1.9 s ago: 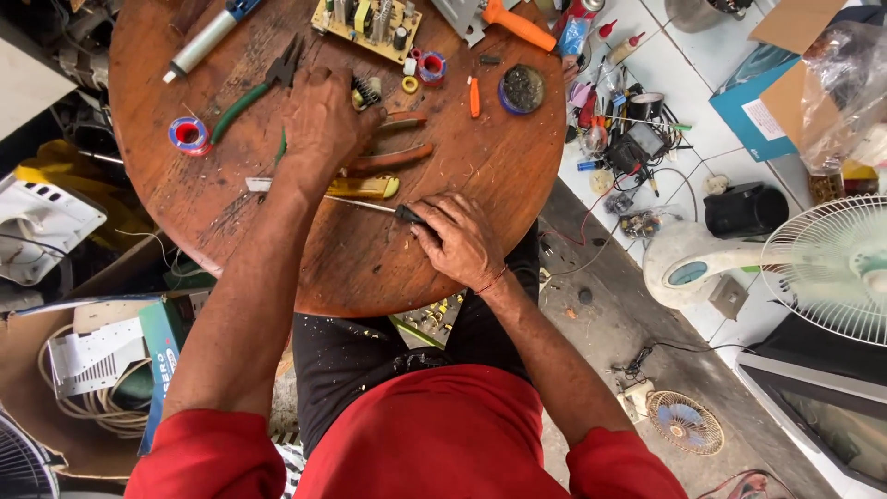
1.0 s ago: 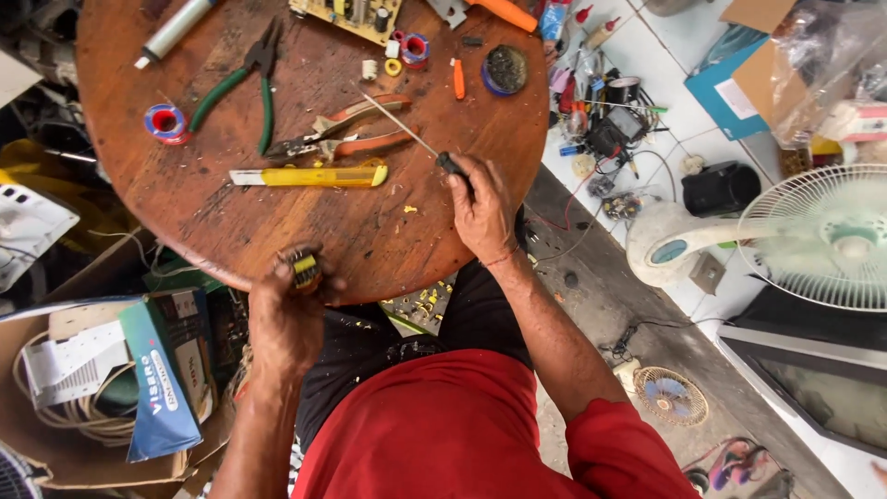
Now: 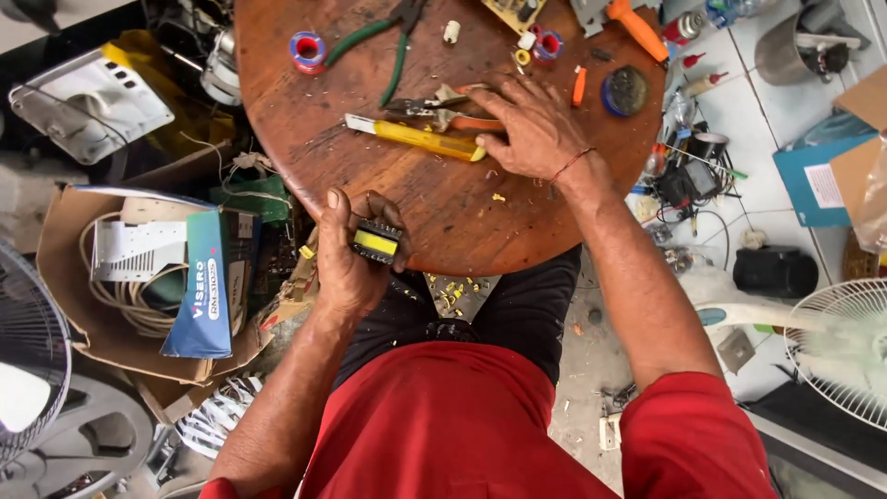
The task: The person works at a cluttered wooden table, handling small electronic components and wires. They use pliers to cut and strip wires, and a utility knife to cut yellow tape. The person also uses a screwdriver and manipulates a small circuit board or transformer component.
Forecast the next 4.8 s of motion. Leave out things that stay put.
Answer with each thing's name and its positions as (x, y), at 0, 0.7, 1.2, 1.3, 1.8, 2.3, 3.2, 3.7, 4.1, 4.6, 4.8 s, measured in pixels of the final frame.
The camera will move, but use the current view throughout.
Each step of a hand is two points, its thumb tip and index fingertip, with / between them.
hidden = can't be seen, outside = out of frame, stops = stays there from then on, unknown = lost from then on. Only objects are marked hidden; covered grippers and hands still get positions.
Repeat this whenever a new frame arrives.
small yellow-taped transformer: (376, 243) (368, 236) (417, 226) (429, 232) (435, 241) (425, 249) (464, 229) (463, 235) (479, 239) (473, 230) (447, 210)
orange-handled cutting pliers: (450, 111) (464, 104) (504, 273) (515, 276) (504, 283) (475, 299) (497, 302) (481, 311) (470, 324) (486, 315) (502, 309)
left hand: (335, 195)/(394, 224) (314, 186)/(373, 214) (358, 157)/(411, 193) (368, 160)/(425, 198) (368, 178)/(426, 202) (399, 179)/(431, 204) (442, 200)/(475, 200) (433, 202)/(476, 216) (463, 197)/(500, 221) (455, 199)/(489, 206) (422, 182)/(456, 170)
right hand: (480, 137)/(470, 87) (471, 133)/(481, 74) (477, 301)/(486, 268) (488, 295)/(494, 261) (488, 313)/(511, 252) (475, 355)/(461, 329) (479, 354)/(468, 333) (482, 380)/(451, 346) (479, 381)/(431, 334) (508, 380)/(449, 345) (492, 361)/(468, 316)

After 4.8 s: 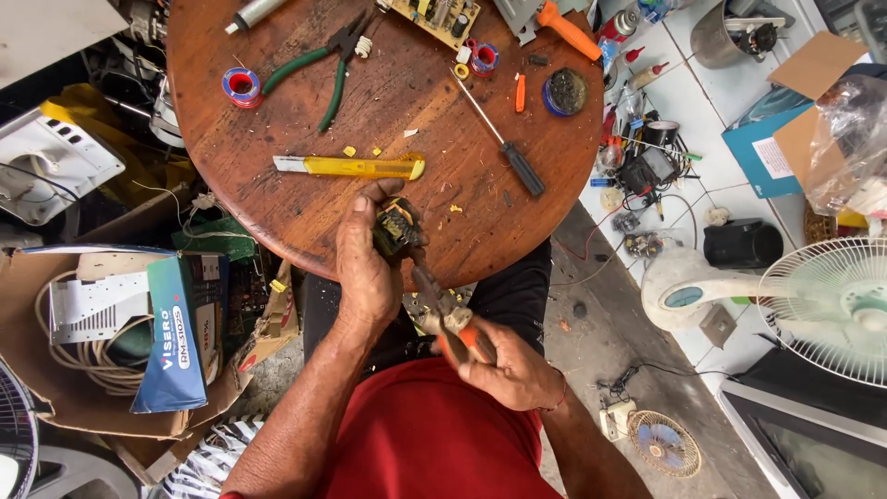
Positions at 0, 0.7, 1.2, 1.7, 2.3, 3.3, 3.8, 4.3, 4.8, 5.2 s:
small yellow-taped transformer: (395, 227) (406, 239) (412, 244) (400, 240) (397, 251) (399, 259) (388, 229) (395, 230) (402, 224) (402, 234)
orange-handled cutting pliers: (450, 320) (473, 291) (474, 290) (470, 297) (444, 307) (432, 315) (432, 276) (451, 280) (446, 283) (446, 286)
left hand: (365, 203)/(400, 186) (384, 211)/(418, 206) (394, 218)/(421, 218) (381, 227)/(404, 217) (372, 234)/(392, 225) (388, 242)/(403, 243) (370, 211)/(392, 201) (374, 205)/(404, 206) (382, 215)/(401, 209) (427, 246)/(404, 204)
right hand: (458, 372)/(431, 330) (487, 329)/(482, 259) (490, 326)/(483, 261) (468, 334)/(466, 272) (440, 340)/(438, 279) (440, 376)/(420, 316) (441, 336)/(425, 290) (464, 323)/(454, 252) (459, 323)/(456, 249) (457, 328)/(458, 250)

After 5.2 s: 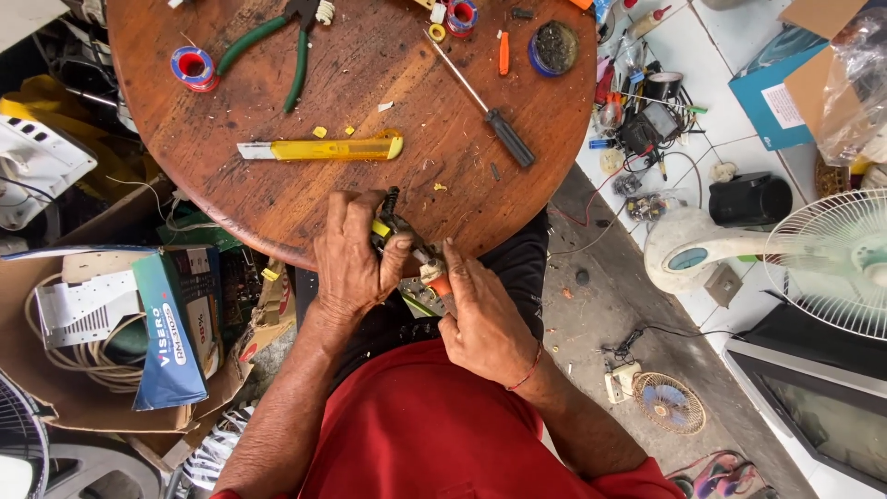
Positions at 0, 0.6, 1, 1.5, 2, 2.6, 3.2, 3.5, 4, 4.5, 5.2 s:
small yellow-taped transformer: (383, 223) (375, 221) (377, 219) (378, 221) (359, 200) (380, 207) (379, 217) (377, 219) (375, 231) (367, 215) (359, 209)
orange-handled cutting pliers: (434, 273) (424, 281) (423, 279) (422, 276) (444, 236) (463, 254) (463, 238) (459, 243) (446, 279) (444, 275) (441, 284)
left hand: (409, 235)/(384, 190) (374, 222)/(385, 202) (382, 224)/(384, 192) (370, 212)/(374, 210) (335, 195)/(357, 182) (385, 224)/(365, 197) (392, 227)/(362, 205) (390, 233)/(360, 216) (392, 243)/(366, 210) (388, 207)/(371, 192) (323, 200)/(357, 180)
right hand: (449, 316)/(445, 236) (435, 319)/(429, 244) (428, 324)/(414, 277) (428, 332)/(411, 284) (451, 288)/(432, 235) (475, 290)/(470, 222) (482, 277)/(464, 220) (477, 284)/(456, 224) (463, 327)/(432, 254) (457, 311)/(441, 239) (462, 333)/(441, 266)

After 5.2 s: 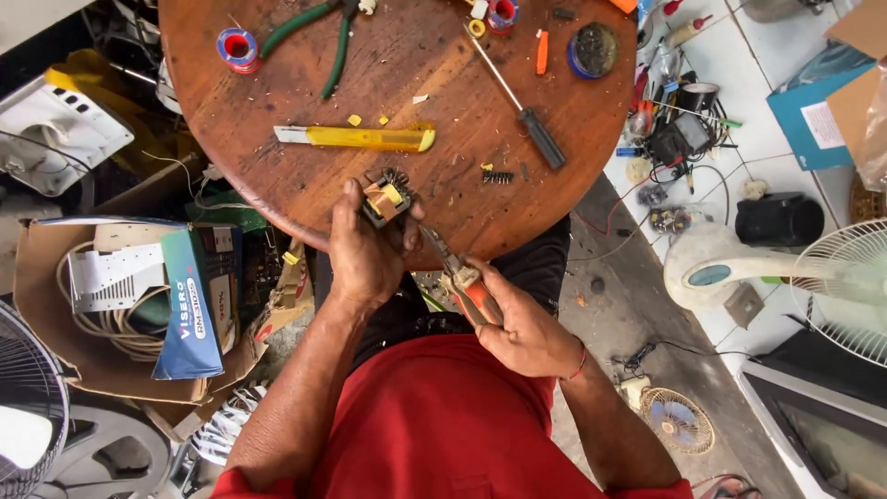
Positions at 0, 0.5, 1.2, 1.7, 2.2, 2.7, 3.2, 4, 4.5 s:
small yellow-taped transformer: (387, 200) (386, 204) (380, 217) (366, 214) (366, 226) (378, 224) (374, 226) (375, 224) (383, 231)
orange-handled cutting pliers: (463, 279) (480, 274) (471, 259) (432, 308) (423, 303) (428, 308) (425, 311) (419, 319) (430, 331)
left hand: (353, 188)/(386, 171) (380, 209)/(391, 185) (383, 228)/(397, 193) (345, 215)/(353, 188) (314, 225)/(378, 203) (322, 222)/(390, 205) (323, 226)/(388, 208) (347, 234)/(378, 222) (350, 221)/(382, 220)
right hand: (481, 330)/(464, 261) (485, 325)/(474, 255) (485, 295)/(468, 229) (451, 353)/(424, 296) (445, 349)/(415, 288) (443, 352)/(415, 288) (447, 356)/(418, 286) (436, 360)/(419, 296) (456, 371)/(423, 342)

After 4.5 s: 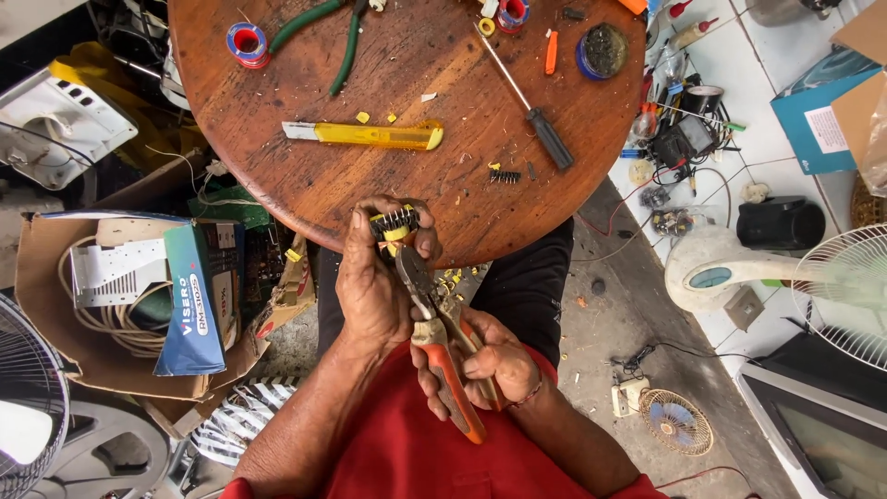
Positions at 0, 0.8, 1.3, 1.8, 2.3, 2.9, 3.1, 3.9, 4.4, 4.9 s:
small yellow-taped transformer: (395, 227) (411, 237) (392, 221) (359, 224) (377, 229) (405, 251) (407, 238) (432, 255) (439, 257) (442, 256)
orange-handled cutting pliers: (438, 328) (480, 311) (464, 312) (454, 208) stops
copper foil strip: hidden (434, 229) (413, 231) (380, 222) (421, 258) (430, 255) (445, 245) (486, 249) (485, 253) (496, 261)
left hand: (362, 217)/(394, 217) (401, 209)/(402, 214) (382, 202)/(389, 193) (337, 197)/(342, 189) (417, 204)/(395, 204) (387, 198)/(395, 212) (383, 195)/(407, 202) (466, 259)/(466, 237) (475, 265)/(468, 241) (478, 254)/(472, 248)
right hand: (464, 369)/(432, 340) (503, 352)/(449, 300) (490, 363)/(451, 290) (441, 236)/(440, 201) (424, 247)/(425, 247) (450, 250)/(444, 252) (464, 243)/(459, 248) (504, 235)/(519, 229) (496, 240)/(513, 237) (500, 254)/(499, 238)

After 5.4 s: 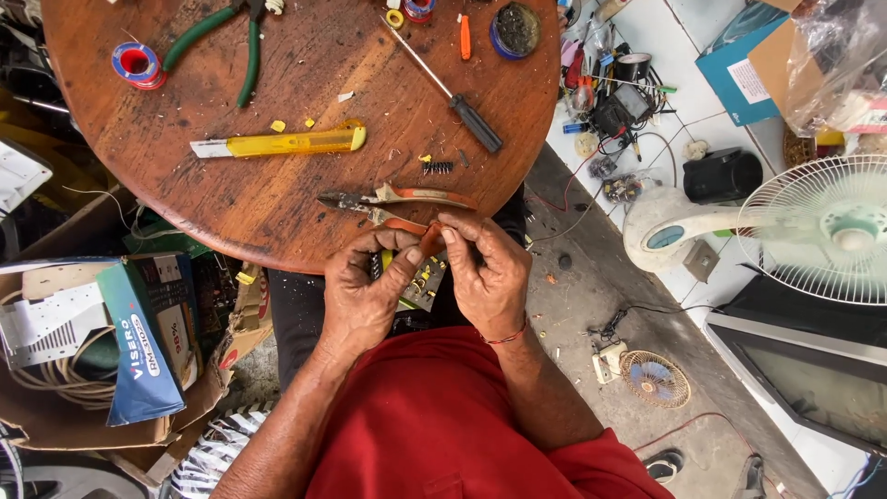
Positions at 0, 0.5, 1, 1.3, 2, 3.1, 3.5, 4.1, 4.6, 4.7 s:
small yellow-taped transformer: (387, 262) (400, 268) (402, 267) (404, 267) (388, 277) (365, 242) (329, 252) (300, 233) (323, 239) (328, 241)
orange-handled cutting pliers: (388, 205) (388, 205) (388, 205) (388, 205) (388, 205) (388, 205) (389, 206) (415, 248) stops
copper foil strip: (431, 238) (438, 249) (549, 280) hidden hidden hidden hidden hidden hidden hidden
left hand: (424, 253)/(417, 246) (439, 258)/(438, 253) (378, 223)/(419, 223) (362, 215)/(423, 234) (303, 254)/(368, 198) (342, 241)/(365, 224) (267, 213)/(325, 232) (239, 216)/(303, 221) (276, 217)/(311, 215) (282, 219)/(317, 222)
right hand: (450, 227)/(443, 212) (445, 261)/(439, 230) (550, 276)/(554, 271) (583, 309)/(590, 312) (405, 293)/(406, 258) (385, 245)/(383, 229) (407, 239)/(423, 188) (391, 292)/(407, 285) (420, 273)/(433, 218) (418, 274)/(435, 220)

